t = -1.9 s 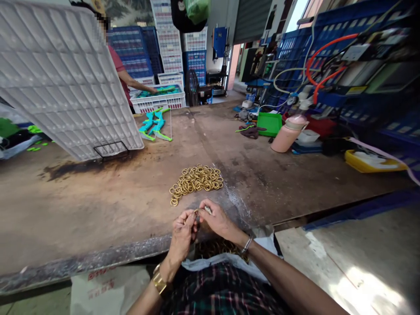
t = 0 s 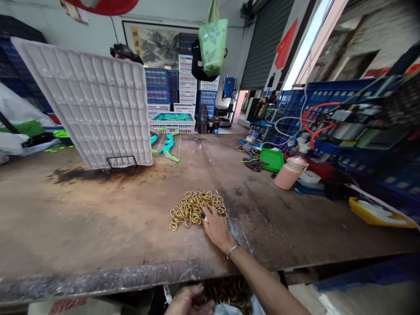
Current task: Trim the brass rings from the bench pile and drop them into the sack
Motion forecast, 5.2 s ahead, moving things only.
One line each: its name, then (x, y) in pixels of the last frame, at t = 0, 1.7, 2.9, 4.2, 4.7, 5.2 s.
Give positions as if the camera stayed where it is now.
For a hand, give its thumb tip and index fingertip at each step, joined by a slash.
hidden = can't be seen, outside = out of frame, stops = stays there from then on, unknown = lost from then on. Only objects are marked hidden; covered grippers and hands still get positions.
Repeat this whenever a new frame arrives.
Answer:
small trimming knife with taped handle: (205, 218) (218, 206) (227, 228) (220, 256) (220, 261) (218, 269)
pile of brass rings: (196, 207) (197, 214) (204, 217) stops
brass ring: hidden (211, 244) (211, 244) (207, 261) (208, 266) (204, 267)
right hand: (205, 220)/(203, 209) (216, 206)/(213, 205) (221, 227)/(216, 225) (210, 254)/(210, 269) (211, 260)/(212, 273) (210, 265)/(206, 271)

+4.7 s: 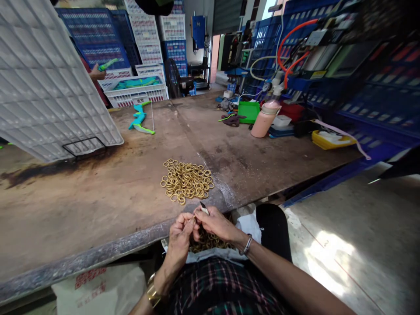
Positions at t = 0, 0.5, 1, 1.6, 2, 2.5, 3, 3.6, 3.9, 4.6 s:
small trimming knife with taped handle: (204, 209) (204, 216) (197, 222) (190, 207) (184, 199) (193, 202) (191, 201) (190, 200) (190, 198) (186, 208)
brass ring: (195, 216) (192, 218) (192, 221) (188, 223) (170, 227) hidden hidden hidden hidden hidden
left hand: (194, 218)/(196, 224) (191, 220)/(196, 228) (190, 220)/(194, 230) (188, 224)/(194, 232) (170, 217)/(170, 217) (180, 202)/(180, 207) (177, 204)/(179, 209) (180, 205)/(181, 214) stops
right hand: (195, 211)/(198, 220) (196, 215)/(194, 220) (195, 220)/(195, 223) (192, 216)/(189, 206) (187, 201)/(187, 197) (188, 202)/(187, 204) (183, 200)/(182, 204) (182, 202)/(182, 206) (182, 201)/(182, 207) (189, 208)/(186, 210)

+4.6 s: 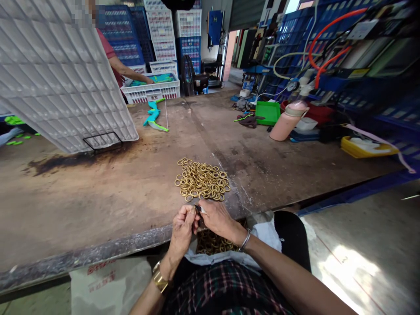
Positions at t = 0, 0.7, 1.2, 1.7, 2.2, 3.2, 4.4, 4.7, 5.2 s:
small trimming knife with taped handle: (201, 210) (204, 202) (205, 202) (205, 208) (205, 204) (200, 212) (190, 203) (191, 203) (204, 197)
brass ring: hidden hidden (194, 211) (195, 212) (196, 213) (195, 212) (188, 219) (177, 222) (183, 221)
left hand: (195, 209)/(196, 216) (195, 211)/(197, 218) (190, 209)/(194, 217) (193, 211)/(193, 217) (196, 210)/(198, 214) (193, 211)/(193, 220) (185, 219)/(189, 224) (174, 212)/(176, 221) (185, 206)/(187, 207)
right hand: (205, 210)/(201, 211) (204, 203)/(202, 206) (197, 208)/(199, 211) (197, 206)/(197, 213) (197, 203)/(199, 212) (202, 215)/(198, 215) (194, 209)/(191, 200) (197, 204)/(193, 200) (190, 200)/(196, 204)

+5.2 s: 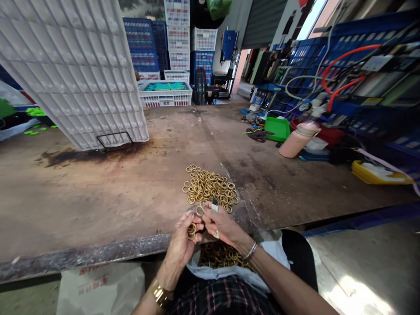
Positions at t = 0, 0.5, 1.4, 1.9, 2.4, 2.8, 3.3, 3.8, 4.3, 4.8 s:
small trimming knife with taped handle: (215, 207) (210, 213) (209, 214) (206, 223) (200, 224) (203, 173) (195, 162) (199, 171) (214, 201) (223, 206)
brass ring: (199, 211) (199, 216) (201, 221) (202, 223) (197, 223) (188, 218) (180, 217) hidden hidden hidden
brass ring: hidden hidden hidden hidden hidden hidden hidden (193, 176) (209, 211) (217, 212)
left hand: (195, 214)/(195, 215) (201, 218)/(199, 226) (203, 222)/(203, 227) (204, 221)/(202, 232) (197, 223)/(197, 234) (188, 218)/(190, 227) (181, 205)/(183, 212) (182, 199)/(182, 197) (209, 211)/(210, 209) (221, 213)/(221, 218)
right hand: (202, 209)/(206, 213) (203, 212)/(201, 215) (202, 214)/(203, 223) (208, 224)/(205, 224) (204, 224)/(200, 222) (204, 174)/(202, 174) (196, 164)/(195, 164) (195, 177)/(193, 178) (208, 209)/(205, 208) (216, 208)/(221, 215)

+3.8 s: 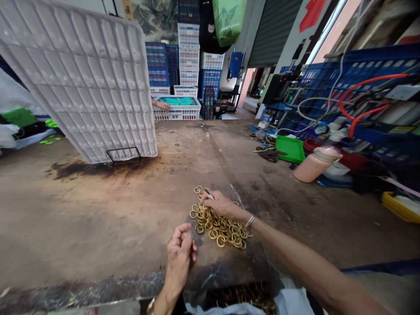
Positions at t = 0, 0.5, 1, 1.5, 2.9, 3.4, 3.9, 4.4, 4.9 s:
small trimming knife with taped handle: (209, 196) (227, 237) (239, 245) (234, 259) (218, 245) (225, 244) (242, 270) (242, 274) (240, 271)
brass ring: (203, 202) (222, 251) (232, 254) (225, 269) outside hidden hidden hidden hidden
brass ring: hidden hidden hidden hidden hidden hidden (227, 273) (228, 284) (228, 281)
left hand: (192, 231)/(191, 226) (223, 253)/(224, 249) (238, 257)/(237, 263) (231, 279)/(227, 285) (229, 303)/(221, 297) (234, 306)/(229, 293) unknown
right hand: (206, 203)/(203, 205) (221, 248)/(218, 246) (231, 248)/(236, 258) (226, 259)/(223, 267) (222, 250)/(219, 236) (229, 248)/(220, 240) (232, 268)/(230, 271) (232, 273)/(235, 282) (231, 268)/(232, 276)

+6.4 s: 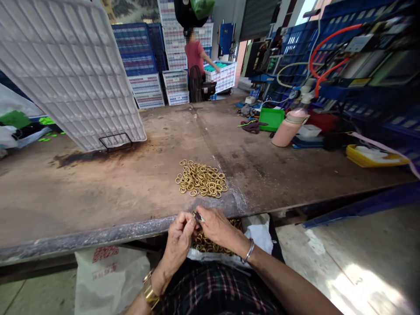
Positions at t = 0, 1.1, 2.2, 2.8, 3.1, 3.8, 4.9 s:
small trimming knife with taped handle: (199, 218) (194, 199) (204, 206) (203, 205) (204, 207) (197, 210) (204, 197)
right hand: (203, 219)/(198, 218) (198, 202)/(193, 197) (197, 208)/(199, 215) (195, 206)/(199, 217) (196, 205)/(196, 214) (204, 212)/(199, 210) (195, 200)/(196, 203)

